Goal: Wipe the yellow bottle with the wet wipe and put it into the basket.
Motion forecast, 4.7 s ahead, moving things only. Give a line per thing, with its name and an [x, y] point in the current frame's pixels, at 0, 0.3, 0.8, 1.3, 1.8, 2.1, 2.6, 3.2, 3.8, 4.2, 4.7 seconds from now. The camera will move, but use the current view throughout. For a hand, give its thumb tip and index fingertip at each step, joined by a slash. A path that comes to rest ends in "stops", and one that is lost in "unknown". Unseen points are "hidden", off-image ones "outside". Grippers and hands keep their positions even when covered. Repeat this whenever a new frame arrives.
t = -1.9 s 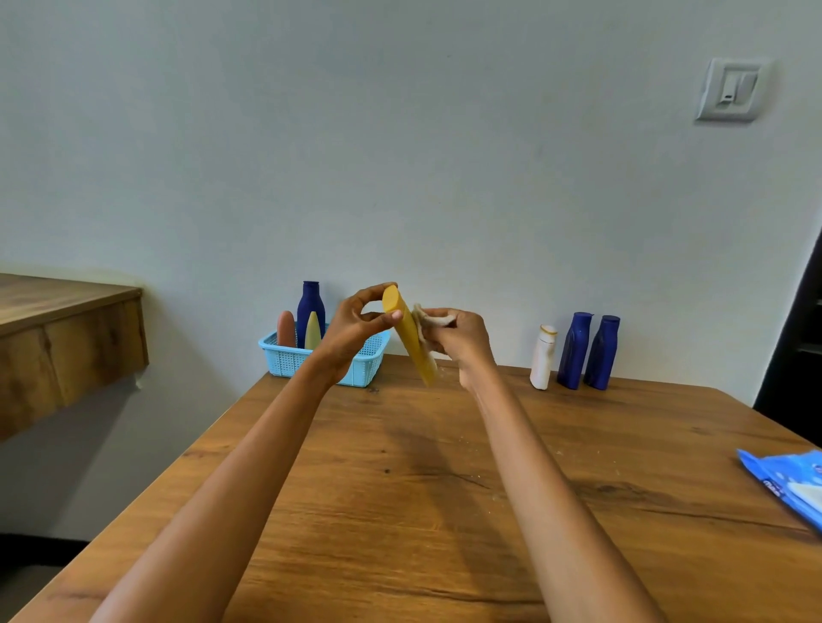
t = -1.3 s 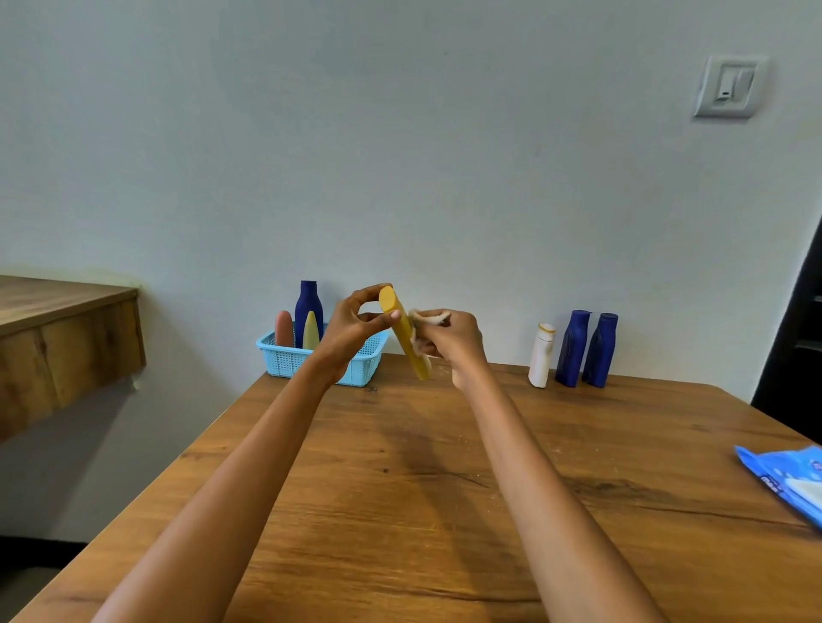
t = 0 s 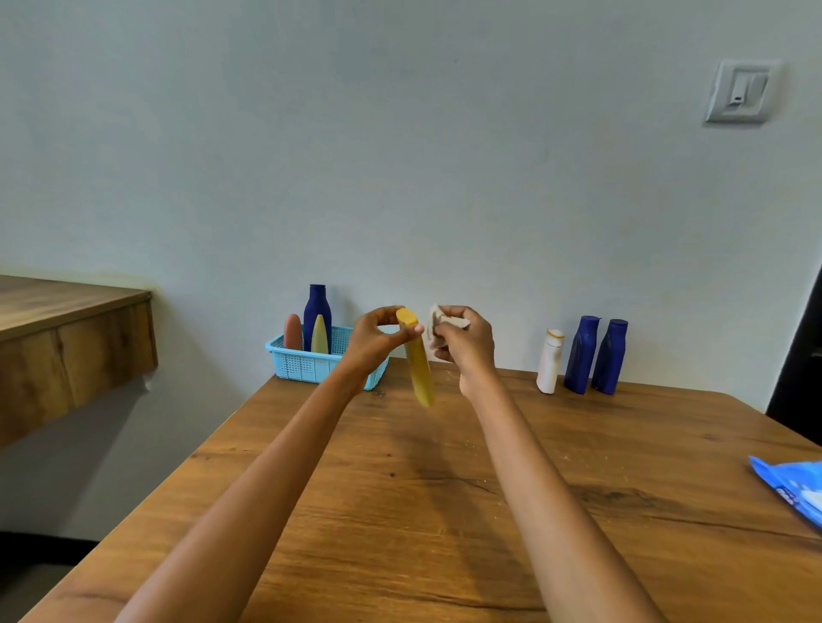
yellow bottle: [417, 358] [412, 377] [412, 376] [410, 377] [404, 375] [413, 379] [400, 346] [412, 341] [407, 335] [413, 355] [419, 358]
crumpled white wet wipe: [434, 325] [438, 356] [440, 347] [434, 370] [423, 389] [414, 350] [437, 376] [433, 388] [421, 339] [426, 325] [454, 398]
left hand: [421, 327]/[407, 315] [429, 343]/[401, 325] [432, 343]/[400, 327] [418, 335]/[406, 330] [413, 332]/[397, 327] [404, 331]/[392, 328] [381, 307]/[368, 306] [395, 307]/[380, 301] [403, 314]/[390, 307] [410, 314]/[395, 307] [413, 316]/[396, 308]
right hand: [439, 320]/[439, 311] [435, 356]/[423, 354] [432, 350]/[428, 342] [432, 359]/[425, 360] [419, 382]/[422, 381] [408, 341]/[411, 345] [435, 374]/[428, 376] [426, 366]/[429, 382] [419, 336]/[418, 332] [423, 326]/[423, 315] [451, 391]/[450, 397]

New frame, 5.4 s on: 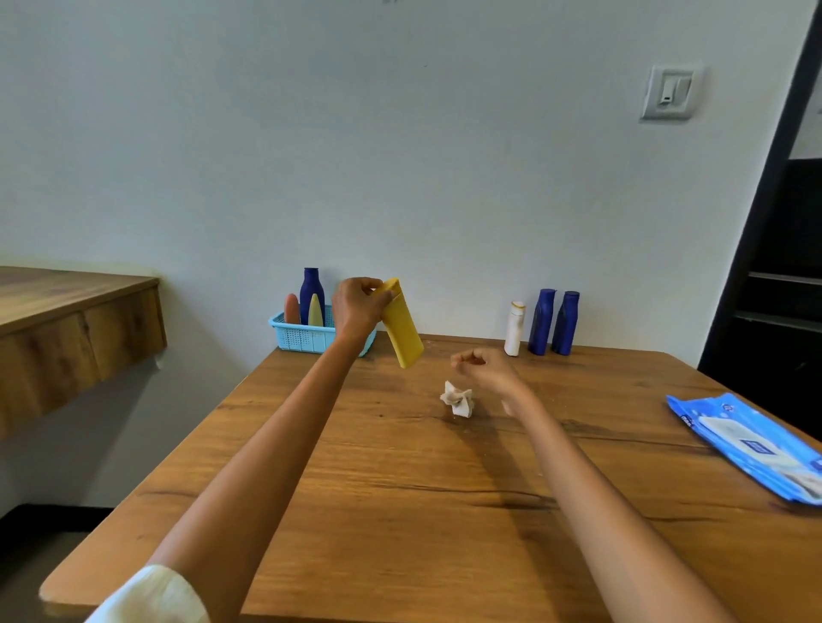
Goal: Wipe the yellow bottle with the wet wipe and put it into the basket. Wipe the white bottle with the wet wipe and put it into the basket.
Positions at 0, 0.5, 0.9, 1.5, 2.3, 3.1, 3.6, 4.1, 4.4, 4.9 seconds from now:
yellow bottle: [401, 324] [386, 283] [348, 261] [332, 303] [330, 305] [323, 301] stops
white bottle with gold ring: [515, 329] [515, 329] [515, 329] [515, 329] [515, 329] [515, 329] [515, 329] [513, 329] [511, 329] [443, 323]
left hand: [392, 287]/[376, 281] [382, 249]/[374, 245] [347, 220]/[346, 230] [334, 264]/[328, 277] [318, 269]/[310, 267] [319, 254]/[309, 260] [462, 288]/[458, 281] [524, 316]/[505, 298] [519, 317]/[511, 309] [447, 301]/[442, 290]
right hand: [452, 363]/[451, 361] [369, 285]/[395, 264] [343, 247]/[358, 246] [327, 295]/[340, 289] [319, 284]/[329, 273] [325, 274]/[335, 263] [480, 291]/[475, 281] [527, 304]/[529, 290] [534, 303]/[527, 295] [469, 334]/[464, 332]

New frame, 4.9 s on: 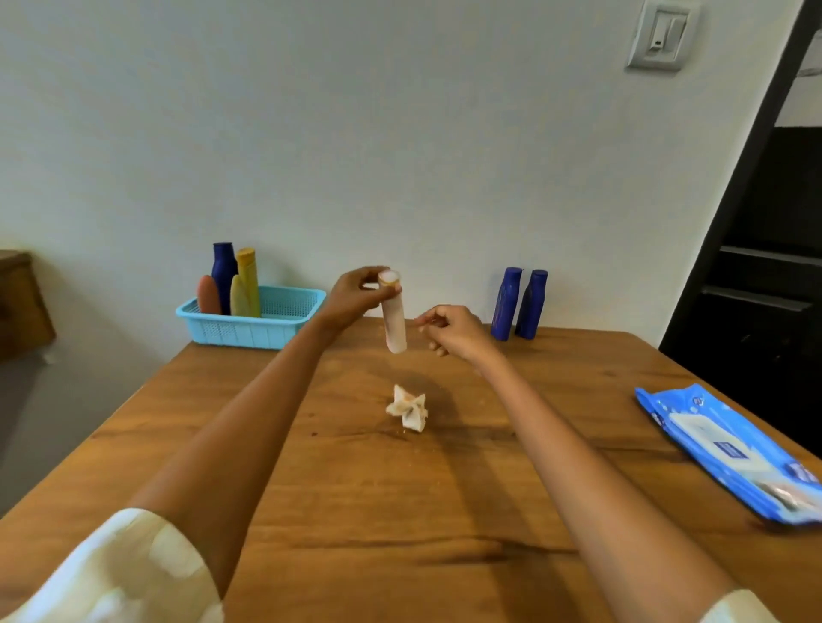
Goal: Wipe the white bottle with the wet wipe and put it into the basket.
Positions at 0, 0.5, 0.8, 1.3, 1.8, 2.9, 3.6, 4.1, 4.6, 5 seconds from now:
crumpled white wet wipe: [408, 409] [409, 404] [413, 336] [357, 257] [359, 258] [356, 252] [359, 254] [353, 246] [356, 248] [382, 285]
white bottle with gold ring: [393, 312] [382, 330] [372, 310] [366, 279] [368, 279] [362, 274] stops
left hand: [397, 287]/[392, 272] [381, 301]/[379, 279] [361, 278]/[365, 262] [343, 245]/[354, 234] [347, 242]/[354, 231] [343, 239]/[351, 225] [347, 240]/[356, 225] [342, 243]/[349, 223] stops
right hand: [424, 326]/[418, 323] [410, 413]/[407, 390] [414, 344]/[423, 344] [366, 257]/[363, 252] [365, 252]/[368, 256] [354, 248]/[368, 231] [365, 241]/[367, 236] [350, 242]/[354, 227] [340, 250]/[349, 229] [372, 258]/[374, 257]

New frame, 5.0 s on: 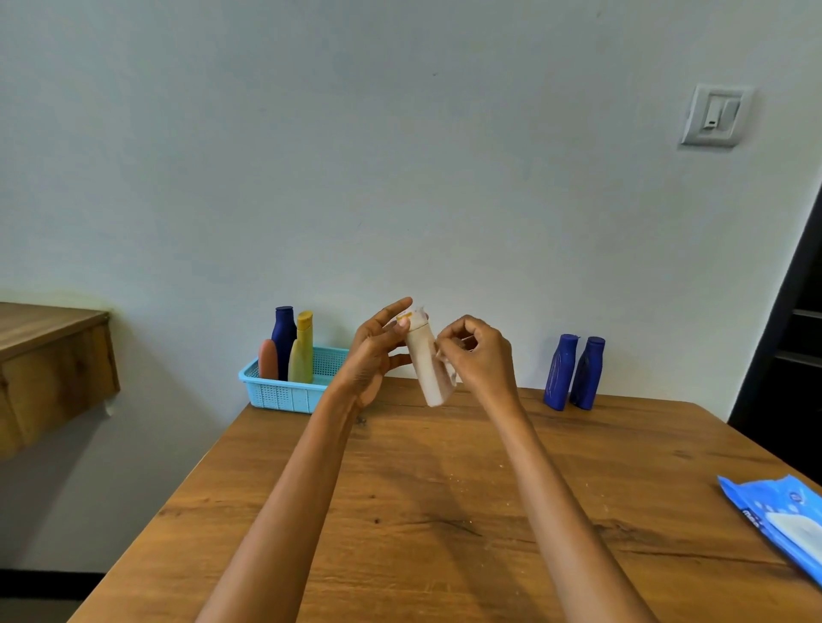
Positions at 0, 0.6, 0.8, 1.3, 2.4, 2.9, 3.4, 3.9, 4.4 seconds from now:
crumpled white wet wipe: [448, 364] [430, 351] [442, 352] [438, 354] [431, 343] [452, 343] [442, 364] stops
white bottle with gold ring: [426, 357] [424, 352] [420, 349] [419, 349] [421, 357] [437, 365] [416, 351] stops
left hand: [411, 322]/[415, 301] [408, 316]/[403, 293] [400, 316]/[396, 294] [398, 314]/[398, 294] [409, 323]/[399, 304] [425, 334]/[421, 299] [406, 325]/[397, 294] [401, 319]/[389, 293] [405, 320]/[389, 288]
right hand: [439, 336]/[441, 334] [420, 337]/[430, 329] [430, 336]/[436, 323] [429, 333]/[433, 320] [422, 333]/[429, 333] [449, 318]/[449, 305] [442, 352]/[436, 349] [439, 345]/[438, 334] [445, 343]/[435, 333]

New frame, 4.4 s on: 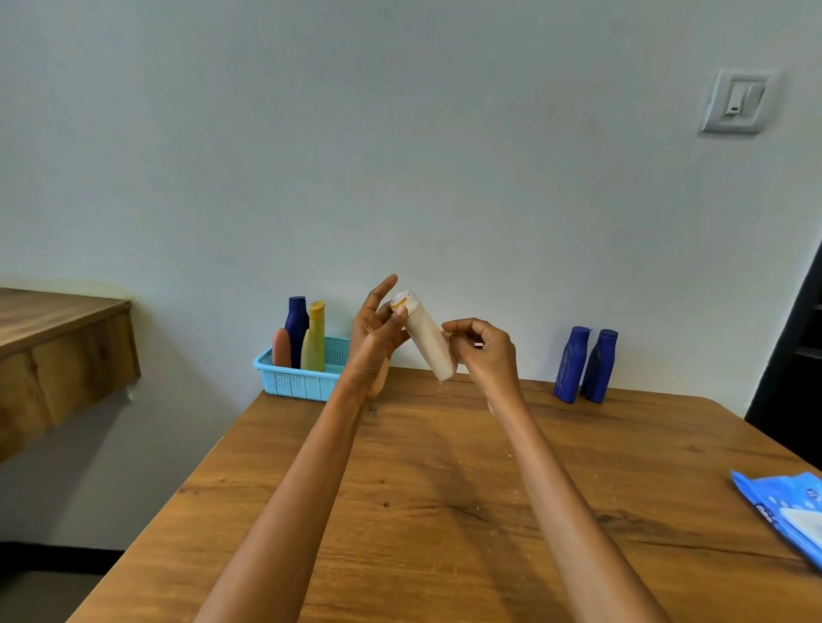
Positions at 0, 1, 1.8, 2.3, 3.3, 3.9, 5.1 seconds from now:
crumpled white wet wipe: [452, 349] [456, 362] [448, 402] [454, 393] [463, 391] [472, 382] [453, 364]
white bottle with gold ring: [425, 337] [422, 334] [424, 393] [433, 398] [444, 404] [452, 409] [446, 385]
left hand: [415, 309]/[400, 278] [415, 313]/[396, 284] [441, 361]/[413, 333] [444, 372]/[428, 354] [448, 384]/[433, 373] [451, 388]/[441, 367] [443, 366]/[429, 341]
right hand: [455, 333]/[445, 324] [453, 341]/[450, 344] [442, 385]/[435, 394] [454, 383]/[449, 376] [457, 373]/[453, 370] [464, 368]/[463, 358] [459, 357]/[447, 353]

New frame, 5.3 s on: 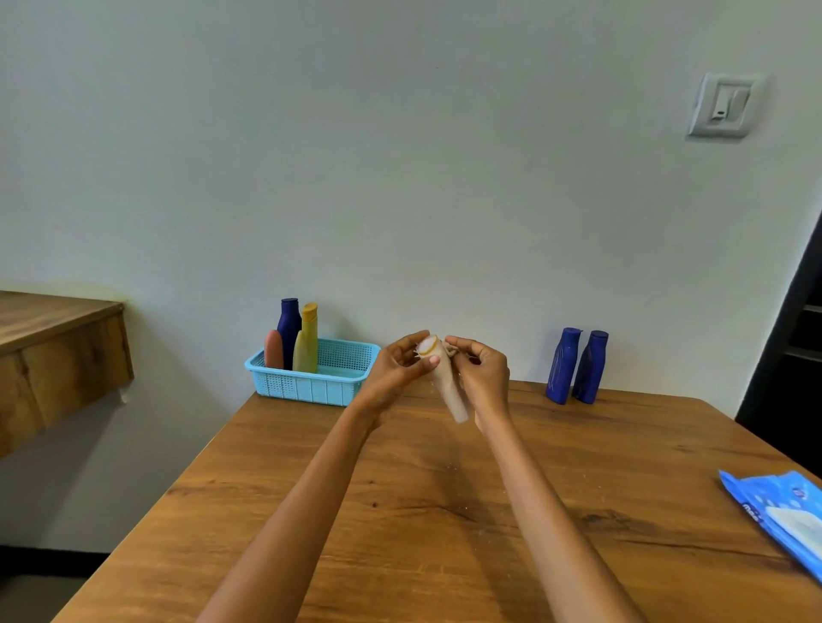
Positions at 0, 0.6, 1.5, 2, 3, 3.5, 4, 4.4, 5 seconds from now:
crumpled white wet wipe: [451, 356] [442, 343] [427, 337] [439, 348] [440, 354] [440, 351] [433, 354] [416, 337] [421, 347]
white bottle with gold ring: [444, 379] [439, 372] [414, 344] [419, 347] [423, 359] [430, 371] [421, 357] [405, 338] [405, 343]
left hand: [438, 359]/[429, 336] [431, 352]/[425, 324] [402, 329]/[393, 304] [406, 330]/[397, 302] [414, 339]/[407, 310] [425, 351]/[421, 320] [417, 338]/[402, 305] [402, 329]/[391, 300] [406, 331]/[396, 311]
right hand: [454, 352]/[447, 340] [444, 342]/[439, 328] [427, 350]/[425, 325] [443, 348]/[442, 334] [441, 346]/[441, 338] [444, 341]/[441, 330] [436, 350]/[433, 341] [409, 343]/[413, 333] [418, 346]/[421, 343]

